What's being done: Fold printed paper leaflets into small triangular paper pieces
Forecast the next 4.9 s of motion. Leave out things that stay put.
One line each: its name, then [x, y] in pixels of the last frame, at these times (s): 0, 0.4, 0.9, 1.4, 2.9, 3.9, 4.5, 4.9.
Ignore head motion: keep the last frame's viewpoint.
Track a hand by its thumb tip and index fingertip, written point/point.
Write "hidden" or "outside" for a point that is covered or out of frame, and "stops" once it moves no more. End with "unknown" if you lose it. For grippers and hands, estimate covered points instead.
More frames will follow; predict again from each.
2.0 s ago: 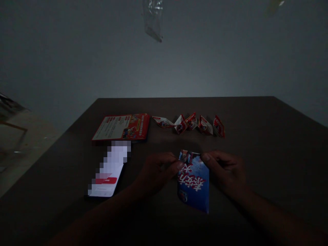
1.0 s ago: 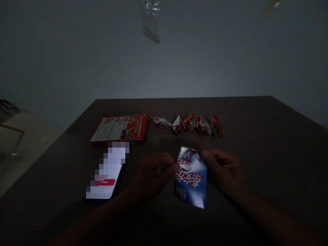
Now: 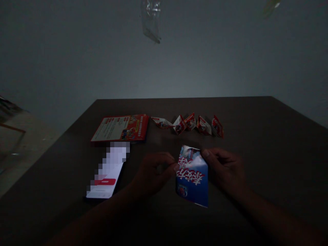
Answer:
blue printed leaflet: [192, 176] [193, 176] [192, 174] [188, 171] [184, 179] [182, 178] [182, 177] [180, 176]
left hand: [178, 166]/[177, 174] [177, 168]/[176, 175] [179, 168]/[176, 176] [177, 163]/[173, 175] [180, 173]/[181, 165] [176, 170]/[179, 165] [180, 190]/[178, 163] [185, 203]/[178, 164]
right hand: [203, 153]/[201, 160] [202, 153]/[200, 159] [203, 153]/[201, 159] [191, 155]/[194, 164] [187, 173]/[182, 161] [187, 172]/[180, 162] [186, 174]/[180, 162] [184, 181]/[180, 162]

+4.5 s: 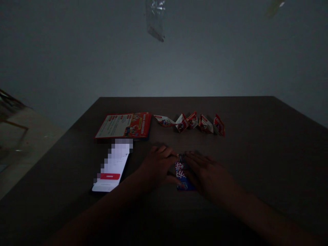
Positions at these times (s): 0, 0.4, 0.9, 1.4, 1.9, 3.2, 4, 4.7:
blue printed leaflet: [183, 174] [182, 172] [183, 172] [185, 171] [184, 169] [192, 168] [189, 168] [186, 175]
left hand: [182, 186]/[180, 160] [187, 198]/[180, 161] [186, 199]/[184, 156] [181, 192]/[183, 158] [178, 181]/[181, 158] [178, 163]/[177, 168] [181, 164]/[173, 177] [180, 163]/[170, 176]
right hand: [187, 171]/[182, 159] [186, 177]/[182, 159] [186, 190]/[181, 159] [187, 195]/[181, 157] [185, 189]/[179, 158] [193, 159]/[192, 159] [190, 169]/[186, 171] [189, 175]/[187, 182]

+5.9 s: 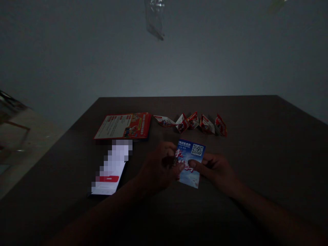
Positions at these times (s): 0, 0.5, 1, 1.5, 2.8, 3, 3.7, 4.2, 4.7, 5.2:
blue printed leaflet: [189, 163] [189, 160] [189, 161] [189, 160] [191, 158] [193, 158] [186, 150] [184, 158] stops
left hand: [180, 165]/[177, 152] [189, 185]/[183, 143] [185, 170]/[183, 149] [186, 176]/[184, 149] [180, 172]/[185, 149] [178, 169]/[185, 149] [172, 155]/[174, 145] [175, 160]/[176, 152] [176, 162]/[170, 169] [174, 171]/[179, 167]
right hand: [190, 165]/[187, 167] [192, 160]/[192, 166] [191, 160]/[190, 165] [191, 160]/[189, 163] [191, 159]/[192, 167] [195, 156]/[197, 172] [197, 161]/[205, 139] [191, 172]/[184, 168] stops

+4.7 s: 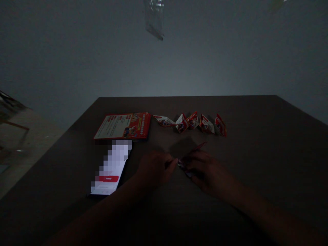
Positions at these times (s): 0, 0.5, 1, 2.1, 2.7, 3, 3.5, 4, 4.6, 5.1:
blue printed leaflet: [187, 159] [186, 158] [186, 157] [189, 154] [189, 150] stops
left hand: [176, 162]/[170, 169] [174, 171]/[179, 167] [174, 170]/[178, 165] [186, 175]/[190, 168] [194, 185]/[191, 166] [194, 185]/[191, 165] [194, 185]/[190, 163] [192, 183]/[186, 162] stops
right hand: [192, 174]/[183, 169] [191, 174]/[183, 170] [190, 174]/[182, 170] [192, 160]/[193, 168] [194, 156]/[194, 163] [194, 157]/[193, 161] [194, 155]/[196, 162] stops

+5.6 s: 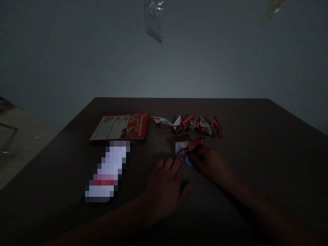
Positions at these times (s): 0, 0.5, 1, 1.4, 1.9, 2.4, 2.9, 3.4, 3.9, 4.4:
blue printed leaflet: [187, 150] [187, 151] [187, 151] [188, 152] [189, 152] [189, 153] [190, 154] [191, 156] [192, 156] [194, 160]
right hand: [192, 155]/[195, 163] [192, 156]/[194, 163] [190, 157]/[196, 163] [191, 162]/[199, 164] [196, 166]/[202, 166] [202, 170]/[206, 169] [206, 171]/[209, 171] [209, 172]/[212, 166] [201, 158]/[200, 151] [199, 154]/[198, 155]

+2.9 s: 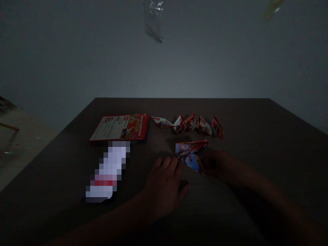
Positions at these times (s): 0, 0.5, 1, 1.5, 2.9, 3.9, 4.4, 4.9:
blue printed leaflet: [190, 154] [192, 156] [193, 156] [194, 160] [191, 164] [194, 177] [191, 173] [189, 169]
left hand: [189, 184]/[185, 164] [190, 185]/[185, 164] [190, 184]/[188, 165] [190, 185]/[188, 165] [172, 164]/[175, 156] [179, 166]/[177, 164] [177, 178]/[179, 169] [174, 181]/[180, 170]
right hand: [206, 172]/[210, 171] [210, 172]/[213, 166] [201, 158]/[201, 151] [199, 155]/[199, 155] [199, 164]/[199, 161] [198, 172]/[196, 170] [196, 181]/[191, 174] [201, 178]/[190, 173]

